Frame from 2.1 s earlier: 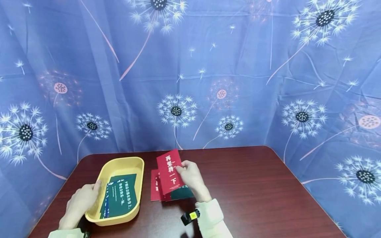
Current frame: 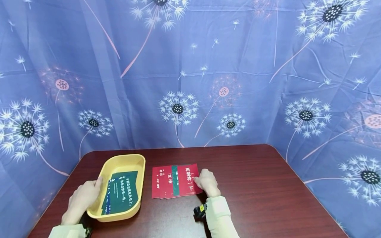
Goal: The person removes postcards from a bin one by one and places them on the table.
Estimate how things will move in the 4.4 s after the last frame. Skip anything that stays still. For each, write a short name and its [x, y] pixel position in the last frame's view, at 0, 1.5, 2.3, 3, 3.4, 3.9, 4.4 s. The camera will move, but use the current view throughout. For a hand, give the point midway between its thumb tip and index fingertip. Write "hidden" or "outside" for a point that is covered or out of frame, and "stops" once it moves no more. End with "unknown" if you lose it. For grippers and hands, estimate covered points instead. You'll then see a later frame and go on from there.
green postcard with two lines of white text: [124, 192] [124, 192] [124, 192] [118, 192] [116, 191] [113, 189] [113, 189]
right hand: [199, 178] [175, 175] [138, 179] [123, 182] [115, 189] [117, 186] [118, 182]

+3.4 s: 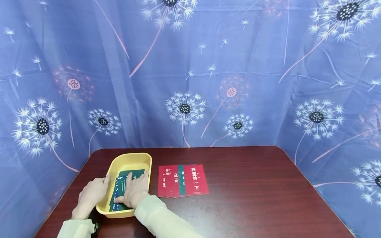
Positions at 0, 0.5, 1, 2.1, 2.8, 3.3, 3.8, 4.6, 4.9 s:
green postcard with two lines of white text: [126, 188] [123, 187] [122, 187] [132, 174] [174, 168] [198, 168] [204, 173] [201, 178] [201, 177]
right hand: [123, 187] [125, 183] [126, 180] [138, 166] [179, 159] [204, 160] [211, 165] [208, 168] [208, 169]

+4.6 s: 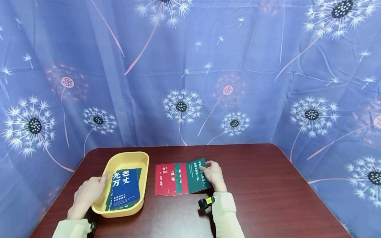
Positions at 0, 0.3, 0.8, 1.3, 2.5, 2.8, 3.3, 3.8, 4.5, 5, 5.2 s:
right hand: [204, 167] [205, 168] [207, 167] [206, 168] [162, 170] [148, 178] [127, 187] [123, 183] [124, 184] [128, 177] [126, 174]

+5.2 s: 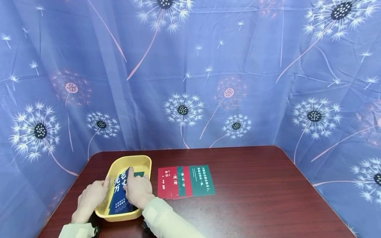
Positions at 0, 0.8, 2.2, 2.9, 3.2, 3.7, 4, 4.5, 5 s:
blue postcard with large white text 光芒万丈: [121, 190] [122, 179] [205, 169] [207, 176] [207, 178] [206, 177] [206, 179] stops
right hand: [129, 177] [130, 171] [214, 160] [216, 167] [216, 168] [215, 168] [215, 171] [215, 172] [214, 164]

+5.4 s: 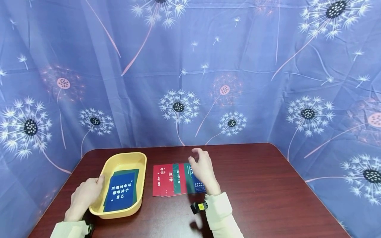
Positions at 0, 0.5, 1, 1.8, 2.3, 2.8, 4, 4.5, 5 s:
blue postcard with three-line white quote: [119, 192] [119, 192] [119, 192] [118, 192] [118, 192] [120, 192] [119, 185] [119, 180] [140, 170]
right hand: [193, 155] [164, 164] [127, 182] [118, 187] [119, 187] [122, 187] [125, 184] [127, 174] [149, 166]

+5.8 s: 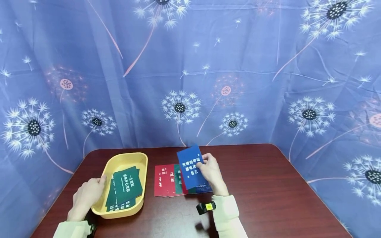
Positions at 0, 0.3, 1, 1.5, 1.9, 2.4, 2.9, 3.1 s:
blue postcard with three-line white quote: [192, 167] [205, 171] [208, 174] [209, 175] [208, 177] [208, 177] stops
right hand: [201, 162] [215, 165] [217, 169] [218, 169] [216, 171] [215, 172] [213, 163] [205, 160]

